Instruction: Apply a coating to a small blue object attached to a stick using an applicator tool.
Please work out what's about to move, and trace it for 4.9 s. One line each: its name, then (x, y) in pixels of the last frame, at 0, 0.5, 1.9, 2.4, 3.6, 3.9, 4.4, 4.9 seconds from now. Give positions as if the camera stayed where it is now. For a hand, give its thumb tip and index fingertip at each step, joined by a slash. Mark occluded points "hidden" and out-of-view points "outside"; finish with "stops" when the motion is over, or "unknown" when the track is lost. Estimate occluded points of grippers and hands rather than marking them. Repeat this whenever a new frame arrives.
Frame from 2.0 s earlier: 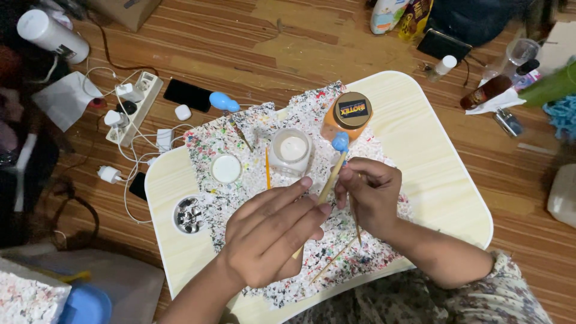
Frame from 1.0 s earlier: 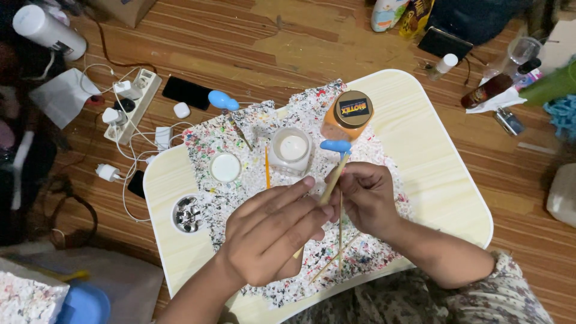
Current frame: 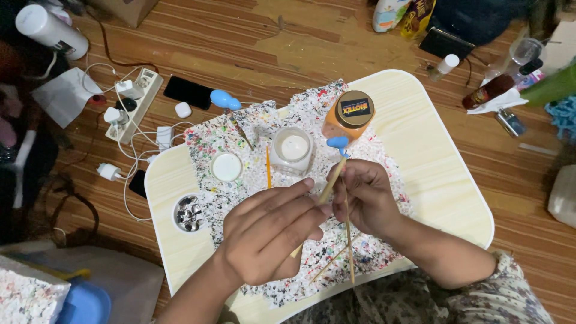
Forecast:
right hand: (348, 173)/(335, 181) (351, 174)/(339, 181) (351, 177)/(341, 186) stops

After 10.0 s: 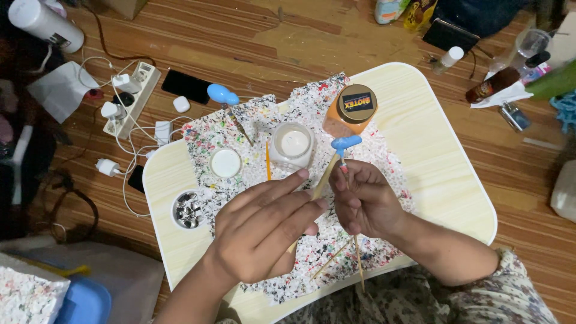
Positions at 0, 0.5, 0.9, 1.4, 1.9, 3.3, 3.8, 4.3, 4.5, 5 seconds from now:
wooden-handled applicator brush: (316, 194) (317, 195) (289, 211) outside outside (122, 203) (165, 157) (220, 143) (267, 129) (279, 124)
small blue figurine on a stick: (346, 143) (346, 143) (346, 141) (176, 198) outside hidden hidden hidden hidden hidden
small blue figurine on a stick: (221, 95) (221, 95) (221, 95) (221, 95) (221, 95) (221, 95) (231, 76) outside outside (336, 60)
left hand: (314, 220)/(319, 206) (316, 218)/(320, 206) (288, 232)/(286, 227) outside outside (120, 194)/(132, 191) (166, 144)/(174, 148) (229, 141)/(224, 135) (272, 132)/(274, 126) (282, 125)/(284, 127)
right hand: (345, 179)/(345, 185) (345, 177)/(344, 187) (346, 173)/(337, 180) (181, 223)/(169, 215) outside (248, 130)/(242, 120) (229, 115)/(231, 105) (299, 39)/(282, 23) (345, 48)/(349, 1) (338, 99)/(336, 88)

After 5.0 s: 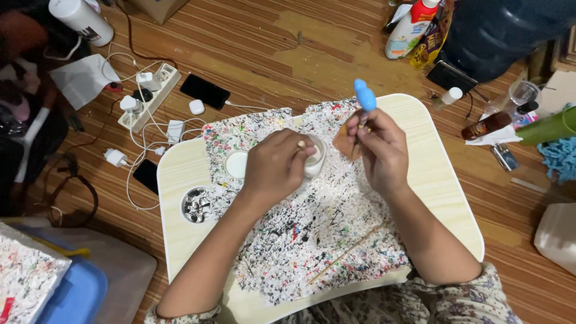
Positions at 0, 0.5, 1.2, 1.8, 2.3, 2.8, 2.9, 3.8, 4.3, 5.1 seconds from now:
wooden-handled applicator brush: (304, 147) (265, 169) (278, 183) (294, 200) (292, 202) (293, 203) (293, 204) (298, 186) (301, 181) (309, 195)
small blue figurine on a stick: (364, 96) (338, 148) (347, 165) (348, 159) (354, 162) (353, 160) (354, 160) (351, 134) (346, 129) (351, 147)
left hand: (306, 148)/(308, 150) (250, 171)/(263, 165) (281, 194)/(279, 186) (298, 207)/(296, 202) (297, 212)/(294, 205) (297, 212)/(292, 204) (298, 215)/(292, 208) (298, 196)/(297, 192) (299, 190)/(300, 187) (309, 202)/(310, 202)
right hand: (360, 131)/(360, 120) (342, 161)/(325, 156) (348, 169)/(329, 167) (334, 167)/(328, 160) (356, 166)/(336, 168) (359, 168)/(336, 169) (351, 167)/(333, 169) (360, 157)/(339, 163) (360, 162)/(341, 170) (365, 171)/(345, 175)

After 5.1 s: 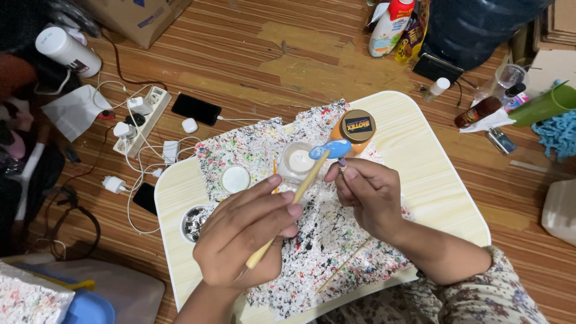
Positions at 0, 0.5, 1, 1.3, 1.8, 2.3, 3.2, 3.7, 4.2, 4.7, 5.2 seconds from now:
wooden-handled applicator brush: (292, 204) (292, 203) (293, 205) (290, 213) (293, 211) (298, 210) (297, 192) (294, 200) (297, 202) (291, 200) (293, 206)
left hand: (294, 211)/(293, 211) (292, 213)/(292, 210) (296, 215)/(294, 213) (293, 219)/(291, 217) (297, 220)/(296, 217) (296, 220)/(300, 216) (293, 209)/(302, 203) (293, 212)/(300, 208) (295, 215)/(301, 211) (292, 213)/(297, 207) (288, 219)/(297, 214)
right hand: (349, 172)/(330, 178) (346, 174)/(330, 179) (343, 177)/(330, 177) (343, 173)/(334, 162) (341, 172)/(335, 158) (339, 174)/(334, 161) (333, 172)/(330, 160) (331, 174)/(327, 160) stops

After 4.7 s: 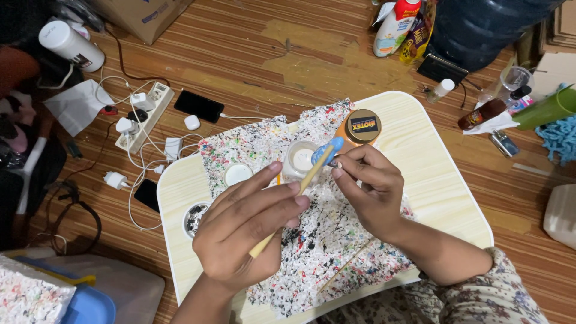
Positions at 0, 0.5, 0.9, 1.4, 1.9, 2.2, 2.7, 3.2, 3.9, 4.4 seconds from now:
wooden-handled applicator brush: (295, 196) (297, 202) (301, 203) (299, 197) (304, 188) (305, 192) (306, 194) (299, 198) stops
small blue figurine on a stick: (327, 152) (328, 153) (327, 153) (327, 144) stops
left hand: (296, 209)/(301, 203) (292, 215)/(302, 210) (295, 215)/(308, 210) (297, 213)/(306, 205) (295, 210)/(310, 196) (299, 210)/(312, 200) (306, 210)/(313, 202) (302, 209)/(307, 204) stops
right hand: (336, 174)/(331, 161) (337, 173)/(332, 162) (336, 176)/(332, 163) (338, 182)/(333, 166) (339, 183)/(334, 168) (340, 184)/(334, 169) (342, 186)/(336, 172) stops

